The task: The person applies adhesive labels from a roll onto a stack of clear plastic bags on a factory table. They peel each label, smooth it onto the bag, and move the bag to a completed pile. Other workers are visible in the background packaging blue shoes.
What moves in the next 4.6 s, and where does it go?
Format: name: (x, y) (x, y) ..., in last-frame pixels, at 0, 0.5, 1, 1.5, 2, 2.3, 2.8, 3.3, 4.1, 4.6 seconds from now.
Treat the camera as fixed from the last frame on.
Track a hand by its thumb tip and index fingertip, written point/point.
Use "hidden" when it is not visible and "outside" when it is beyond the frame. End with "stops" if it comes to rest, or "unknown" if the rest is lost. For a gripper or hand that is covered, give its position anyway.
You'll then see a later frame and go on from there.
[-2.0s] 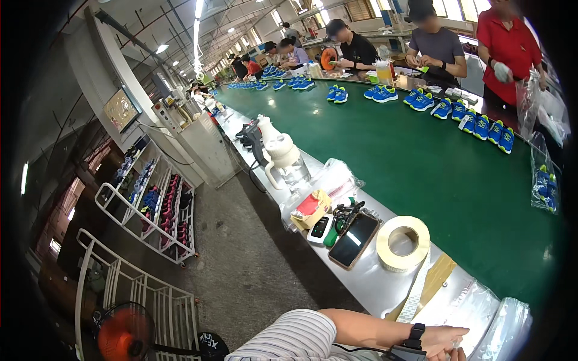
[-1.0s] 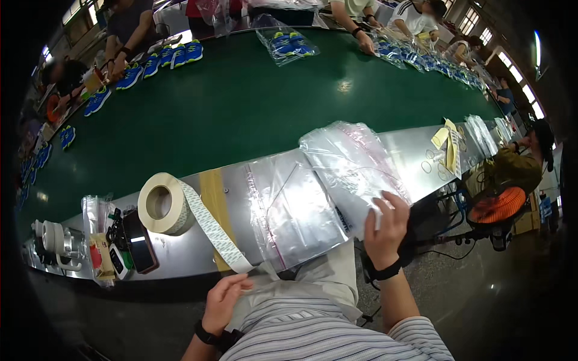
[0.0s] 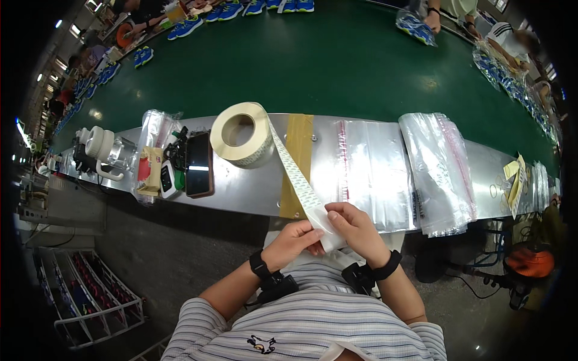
clear plastic bag: (375, 175) (375, 175) (375, 175) (375, 175) (372, 169) (376, 166) (383, 177) (442, 170) (435, 173) (438, 165)
small white adhesive label: hidden hidden (326, 225) (331, 209) (375, 189) (395, 179) (383, 189) (439, 178) (430, 174) hidden
left hand: (318, 232)/(325, 237) (238, 179)/(242, 170) (324, 234)/(320, 225) (339, 212)/(335, 205) (358, 226)/(351, 213) (396, 163)/(403, 176) (367, 159)/(388, 183) (324, 197)/(325, 184) (346, 193)/(348, 201) (415, 222)/(419, 205)
right hand: (330, 215)/(326, 211) (351, 248)/(352, 243) (330, 226)/(329, 228) (360, 224)/(362, 227) (401, 189)/(397, 192) (409, 185)/(404, 186) (379, 224)/(392, 199) (475, 206)/(473, 208) (476, 204)/(476, 205) (432, 175)/(433, 165)

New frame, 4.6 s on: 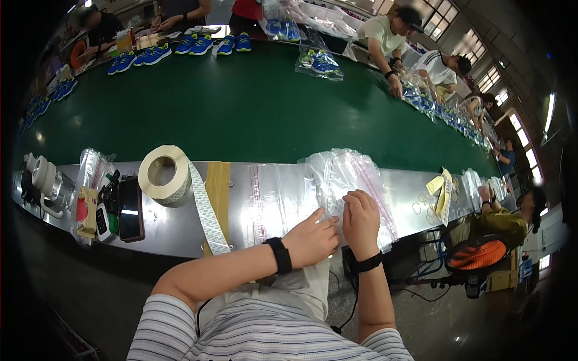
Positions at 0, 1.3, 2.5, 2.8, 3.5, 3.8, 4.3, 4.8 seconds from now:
clear plastic bag: (280, 203) (280, 203) (288, 211) (286, 208) (348, 203) (354, 201) stops
small white adhesive label: hidden (240, 266) (281, 265) (306, 213) (339, 205) (346, 207) stops
left hand: (335, 250)/(336, 234) (231, 257)/(229, 251) (274, 261)/(262, 243) (301, 202)/(316, 210) (229, 248)/(245, 266) (236, 269)/(240, 266) (219, 246)/(230, 252) (243, 260)/(237, 248)
right hand: (345, 206)/(345, 197) (254, 269)/(252, 267) (312, 223)/(314, 224) (313, 216)/(308, 219) (368, 218)/(364, 218) (382, 235)/(386, 228) (255, 257)/(259, 259) (278, 267)/(280, 269)

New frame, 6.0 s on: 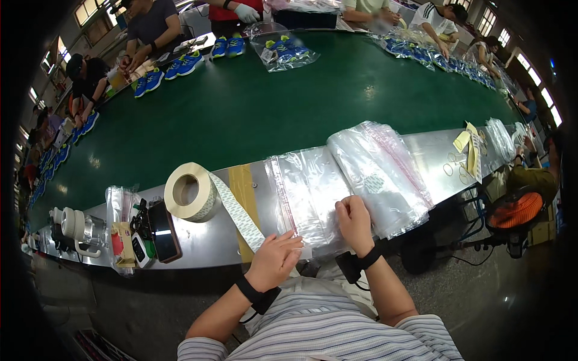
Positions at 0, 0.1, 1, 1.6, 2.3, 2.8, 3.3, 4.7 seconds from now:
clear plastic bag: (309, 199) (308, 198) (308, 197) (322, 202) (377, 175) stops
small white adhesive label: hidden hidden (313, 210) (344, 196) (376, 181) (371, 181) stops
small white adhesive label: hidden hidden hidden hidden hidden hidden (283, 258) (310, 270)
left hand: (299, 254)/(300, 246) (296, 247)/(298, 241) (294, 195)/(320, 207) (287, 216)/(290, 206) (258, 256)/(272, 249) (274, 266)/(281, 263) (274, 250)/(281, 252) (307, 269)/(294, 240)
right hand: (336, 207)/(342, 210) (340, 207)/(344, 211) (320, 248)/(324, 215) (360, 189)/(349, 203) (425, 190)/(428, 192) (295, 259)/(298, 255) (293, 259)/(290, 258) (341, 209)/(343, 210)

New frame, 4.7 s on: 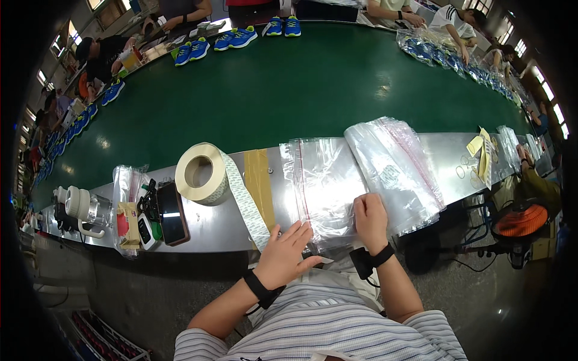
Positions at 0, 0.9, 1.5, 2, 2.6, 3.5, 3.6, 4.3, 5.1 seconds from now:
clear plastic bag: (325, 191) (331, 196) (389, 178) (398, 171) stops
clear plastic bag: hidden hidden (329, 195) (329, 195) (329, 195) (329, 195) (329, 195) (330, 192) (339, 189)
small white adhesive label: (323, 260) (336, 198) hidden hidden hidden hidden hidden hidden hidden
small white adhesive label: hidden hidden hidden hidden hidden (283, 239) (283, 238) (326, 265) (341, 199)
left hand: (320, 259)/(309, 229) (315, 183)/(341, 200) (281, 226)/(276, 212) (338, 195)/(340, 189) (257, 251)/(253, 257) (296, 248)/(287, 233) (293, 243)/(287, 231) (324, 260)/(314, 229) (342, 190)/(349, 190)
right hand: (357, 201)/(359, 203) (343, 234)/(346, 215) (442, 197)/(440, 201) (363, 174)/(365, 163) (333, 214)/(337, 199) (294, 245)/(289, 240) (293, 242)/(289, 238) (335, 206)/(344, 206) (375, 193)/(368, 193)

